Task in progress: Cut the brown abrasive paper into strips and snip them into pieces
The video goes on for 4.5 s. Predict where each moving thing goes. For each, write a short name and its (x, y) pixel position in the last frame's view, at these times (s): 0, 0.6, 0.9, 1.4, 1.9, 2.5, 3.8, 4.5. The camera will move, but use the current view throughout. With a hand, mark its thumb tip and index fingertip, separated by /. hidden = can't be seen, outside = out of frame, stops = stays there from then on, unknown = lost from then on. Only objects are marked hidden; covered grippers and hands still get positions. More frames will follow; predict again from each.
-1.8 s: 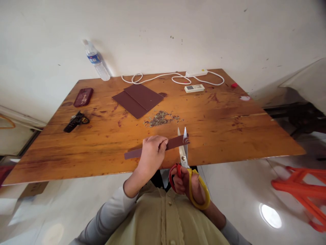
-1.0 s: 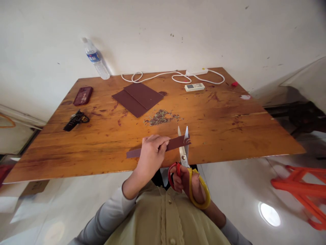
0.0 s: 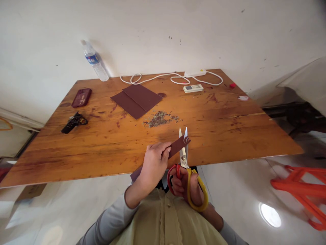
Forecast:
brown abrasive paper strip: (172, 150) (174, 151) (175, 151) (176, 151) (176, 153) (177, 154) (171, 176) (177, 177)
scissors with red and yellow handles: (184, 165) (184, 164) (184, 164) (184, 163) (184, 163) (185, 163) (188, 159) (190, 162)
left hand: (166, 148)/(174, 147) (169, 150)/(177, 149) (170, 151)/(178, 150) (171, 152)/(180, 150) (171, 152)/(180, 151) (173, 154)/(182, 149) (180, 158)/(184, 149) (186, 159)/(187, 149)
right hand: (198, 170)/(175, 179) (196, 171)/(176, 179) (195, 170)/(175, 179) (195, 169)/(171, 175) (195, 170)/(174, 176) (196, 169)/(174, 175) (188, 159)/(181, 175) (188, 157)/(181, 176)

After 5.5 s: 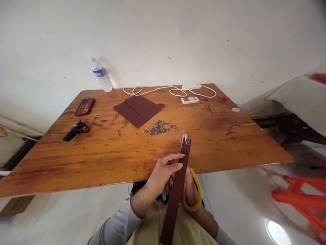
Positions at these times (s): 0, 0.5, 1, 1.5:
brown abrasive paper strip: (178, 186) (168, 182) (163, 184) (163, 169)
scissors with red and yellow handles: (190, 171) (186, 164) (196, 160) (204, 162)
left hand: (184, 166)/(186, 157) (179, 163)/(180, 155) (178, 168)/(183, 160) (177, 175)/(175, 185)
right hand: (187, 163)/(180, 186) (190, 162)/(180, 178) (187, 161)/(185, 170) (189, 160)/(188, 175)

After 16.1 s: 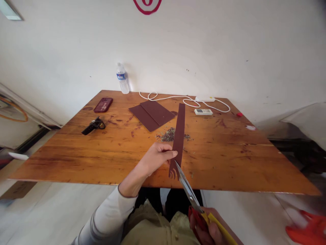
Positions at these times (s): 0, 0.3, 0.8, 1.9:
brown abrasive paper strip: (179, 140) (181, 141) (184, 147) (192, 151)
scissors with red and yellow handles: hidden (196, 204) (197, 209) (198, 212)
left hand: (179, 153)/(171, 163) (181, 156)/(175, 165) (183, 160)/(173, 167) (187, 167)/(170, 168)

